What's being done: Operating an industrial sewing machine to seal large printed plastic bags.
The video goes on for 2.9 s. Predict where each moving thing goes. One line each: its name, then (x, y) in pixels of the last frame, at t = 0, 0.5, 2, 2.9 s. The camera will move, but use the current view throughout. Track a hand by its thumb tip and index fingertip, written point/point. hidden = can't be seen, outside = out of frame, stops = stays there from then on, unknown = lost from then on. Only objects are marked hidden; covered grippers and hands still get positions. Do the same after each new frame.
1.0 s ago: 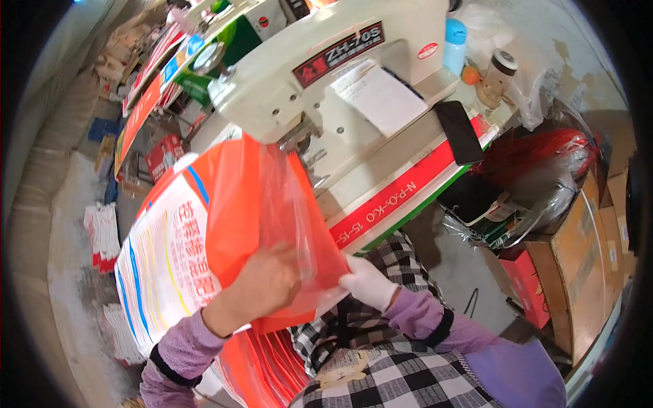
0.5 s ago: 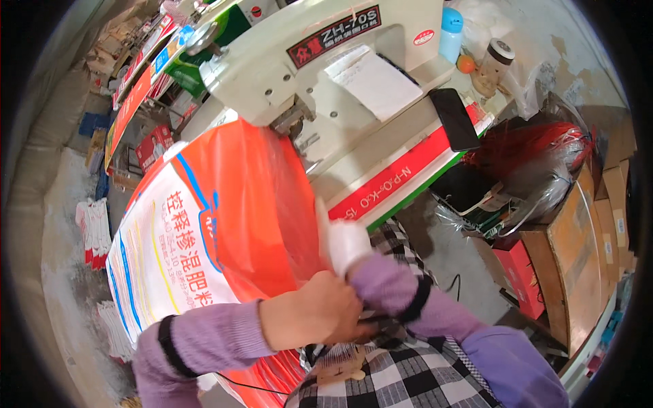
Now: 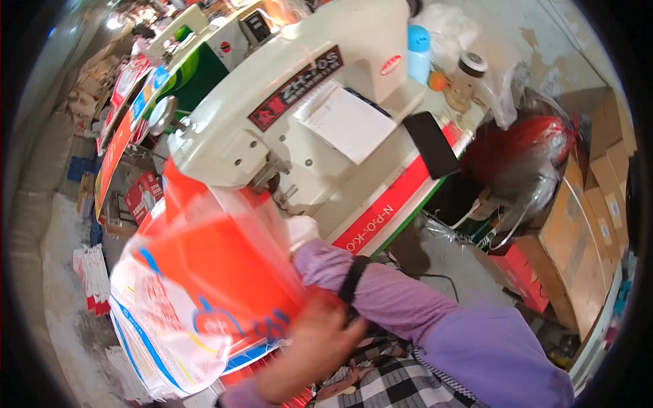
orange and white printed plastic bag: (202, 286) (174, 290) (211, 280) (190, 327)
left hand: (314, 331)/(334, 315) (85, 260)/(83, 256) (227, 350)/(214, 332) (157, 293)/(151, 278)
right hand: (288, 229)/(290, 226) (275, 278)/(301, 284) (338, 294)/(347, 289) (232, 282)/(223, 250)

